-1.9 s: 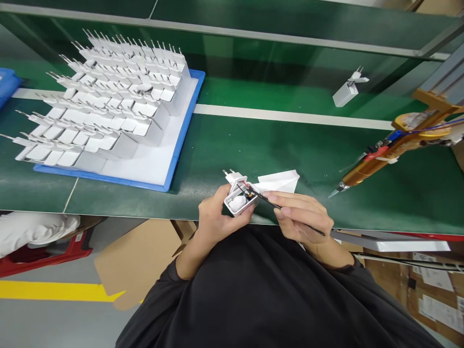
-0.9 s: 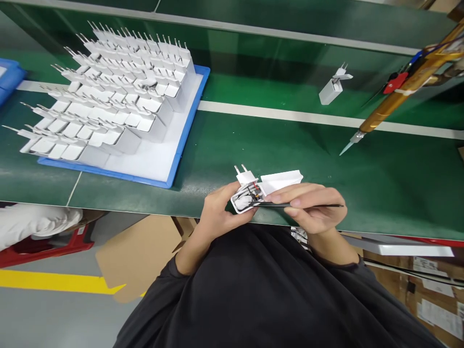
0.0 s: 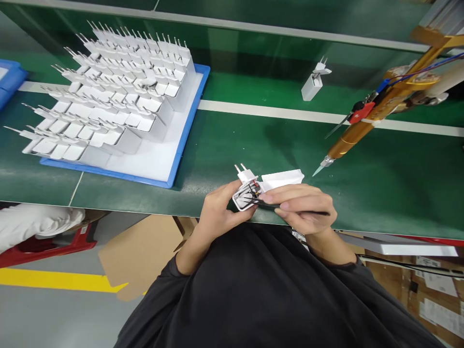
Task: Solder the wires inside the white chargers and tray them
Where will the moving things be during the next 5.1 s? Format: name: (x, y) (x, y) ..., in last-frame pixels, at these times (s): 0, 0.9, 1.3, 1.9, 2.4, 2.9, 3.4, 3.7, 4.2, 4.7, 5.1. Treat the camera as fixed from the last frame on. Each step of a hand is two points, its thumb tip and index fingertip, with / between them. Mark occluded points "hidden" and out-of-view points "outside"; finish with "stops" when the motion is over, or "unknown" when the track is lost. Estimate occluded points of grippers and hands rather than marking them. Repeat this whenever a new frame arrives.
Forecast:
white charger: (246, 192) (219, 175) (220, 183) (221, 182) (143, 148) (127, 142) stops
white charger: (313, 85) (313, 85) (282, 71) (245, 162) (243, 170) (243, 170) (227, 171) (226, 172) (223, 180) (220, 184) (221, 184)
black tweezers: (290, 209) (263, 189) stops
gold dispensing gun: (368, 124) (368, 124) (368, 124) (368, 124) (368, 124) (389, 79) (308, 59) (273, 53) (263, 87) (262, 94) (260, 95)
left hand: (252, 204)/(250, 184) (221, 177)/(223, 161) (225, 185)/(223, 170) (226, 186)/(218, 170) (159, 148)/(139, 137) (232, 180)/(200, 142) (231, 178)/(216, 143) (225, 175)/(219, 162) (232, 185)/(225, 172) (230, 189)/(221, 174) (230, 189)/(222, 175)
right hand: (272, 211)/(279, 212) (276, 117)/(290, 90) (273, 83)/(278, 76) (240, 173)/(246, 161) (348, 163)/(403, 140) (333, 121)/(347, 106) (270, 96)/(271, 87) (240, 90)/(239, 79) (204, 134)/(234, 112) (214, 134)/(232, 109) (215, 134)/(228, 106)

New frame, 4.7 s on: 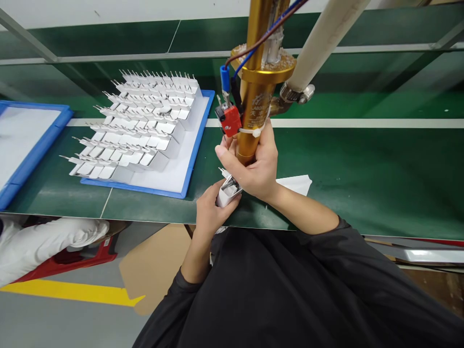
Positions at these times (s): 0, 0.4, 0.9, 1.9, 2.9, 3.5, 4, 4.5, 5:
white charger: (228, 191) (229, 192) (229, 192) (237, 191) (244, 193) (250, 196) (250, 199) stops
black tweezers: (268, 194) (268, 194) (268, 194) (268, 194) (268, 194) (266, 186) (290, 183) (276, 200) (279, 200)
gold dispensing gun: (253, 118) (252, 119) (250, 120) (247, 127) (342, 110) (378, 127) stops
left hand: (238, 196)/(229, 183) (238, 196)/(230, 184) (238, 197)/(231, 185) (252, 194)/(239, 188) (249, 195)/(245, 187) (254, 196)/(252, 189) (255, 200)/(252, 192) (259, 203)/(252, 201) (259, 205)/(252, 202)
right hand: (219, 150)/(232, 129) (220, 150)/(229, 127) (217, 154)/(227, 129) (217, 158)/(225, 128) (317, 135)/(358, 96) (262, 180)/(269, 186) (276, 190)/(285, 183) (262, 201)/(262, 196) (265, 201)/(266, 196)

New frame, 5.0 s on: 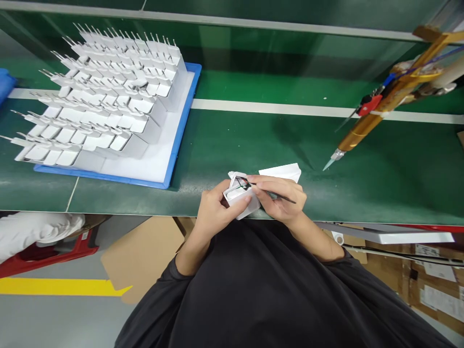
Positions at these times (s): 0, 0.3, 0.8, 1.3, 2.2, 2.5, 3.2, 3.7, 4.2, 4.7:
white charger: (239, 191) (236, 187) (238, 187) (220, 172) (214, 169) (214, 173) (218, 174) (218, 176) (221, 175) (150, 143)
black tweezers: (271, 192) (283, 205) (276, 212) (334, 167) (279, 159) (278, 160) (278, 162) (277, 162) (278, 164) (274, 168)
left hand: (248, 197)/(241, 194) (247, 194)/(241, 179) (247, 194)/(241, 181) (225, 178)/(235, 165) (217, 165)/(215, 153) (220, 177)/(216, 152) (225, 180)/(216, 162) (230, 183)/(216, 151) (229, 178)/(220, 163) (165, 148)/(142, 136)
right hand: (255, 192)/(257, 187) (258, 202)/(264, 199) (256, 207)/(259, 210) (303, 172)/(321, 163) (270, 163)/(267, 158) (269, 164)/(267, 159) (268, 166)/(264, 161) (267, 166)/(264, 162) (267, 166)/(264, 162) (267, 170)/(264, 167)

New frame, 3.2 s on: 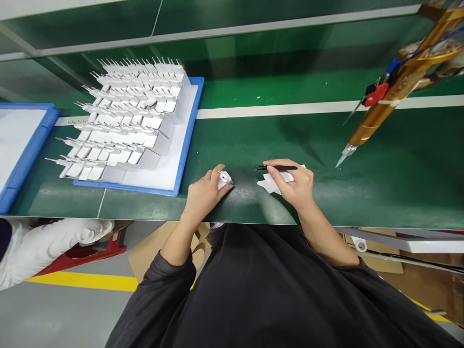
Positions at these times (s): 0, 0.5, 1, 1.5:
white charger: (224, 180) (223, 182) (227, 180) (160, 155)
left hand: (231, 186)/(221, 168) (234, 188)/(220, 158) (234, 183)/(225, 169) (174, 159)/(154, 149)

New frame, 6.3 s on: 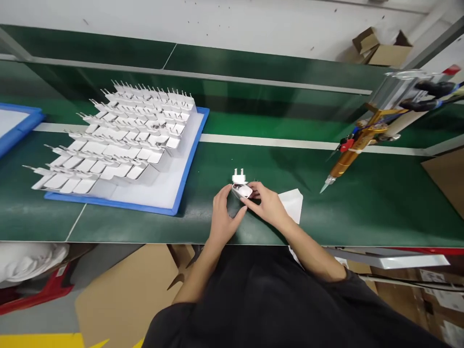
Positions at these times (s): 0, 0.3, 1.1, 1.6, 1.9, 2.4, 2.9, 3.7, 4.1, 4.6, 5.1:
white charger: (241, 189) (238, 188) (229, 187) (228, 196) (224, 196) (225, 195) (224, 195) (229, 198) (235, 202) (234, 202) (225, 198)
gold dispensing gun: (357, 151) (357, 151) (268, 112) (261, 128) (260, 132) (260, 131) (257, 131) (252, 138) (251, 149) (244, 154) (254, 144)
left hand: (245, 208)/(232, 187) (248, 201)/(231, 178) (236, 196)/(227, 188) (234, 202)/(227, 189) (232, 202)/(224, 188) (232, 201)/(225, 188) (232, 202)/(225, 188) (236, 205)/(230, 192) (244, 206)/(236, 194) (243, 205)/(235, 192) (234, 203)/(227, 193)
right hand: (243, 199)/(246, 187) (356, 171)/(397, 158) (244, 133)/(250, 128) (218, 150)/(239, 135) (215, 158)/(235, 138) (225, 154)/(239, 133) (219, 157)/(236, 130) (212, 167)/(233, 128) (211, 172)/(228, 137) (217, 173)/(226, 144) (253, 151)/(256, 133)

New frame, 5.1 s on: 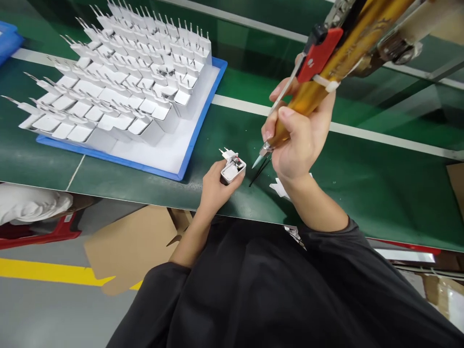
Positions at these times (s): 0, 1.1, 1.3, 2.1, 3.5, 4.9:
white charger: (232, 169) (243, 182) (243, 184) (249, 188) (249, 188) (253, 188)
black tweezers: (259, 171) (261, 170) (297, 159) (284, 191) (294, 198) (301, 191)
gold dispensing gun: (328, 73) (418, 127) stops
left hand: (241, 176)/(235, 165) (251, 187)/(246, 178) (251, 190)/(247, 179) (259, 197)/(252, 185) (259, 197)/(255, 179) (261, 199)/(260, 178)
right hand: (293, 106)/(302, 81) (267, 170)/(258, 168) (282, 167)/(282, 158) (272, 197)/(269, 186) (271, 199)/(276, 195) (279, 202)/(289, 191)

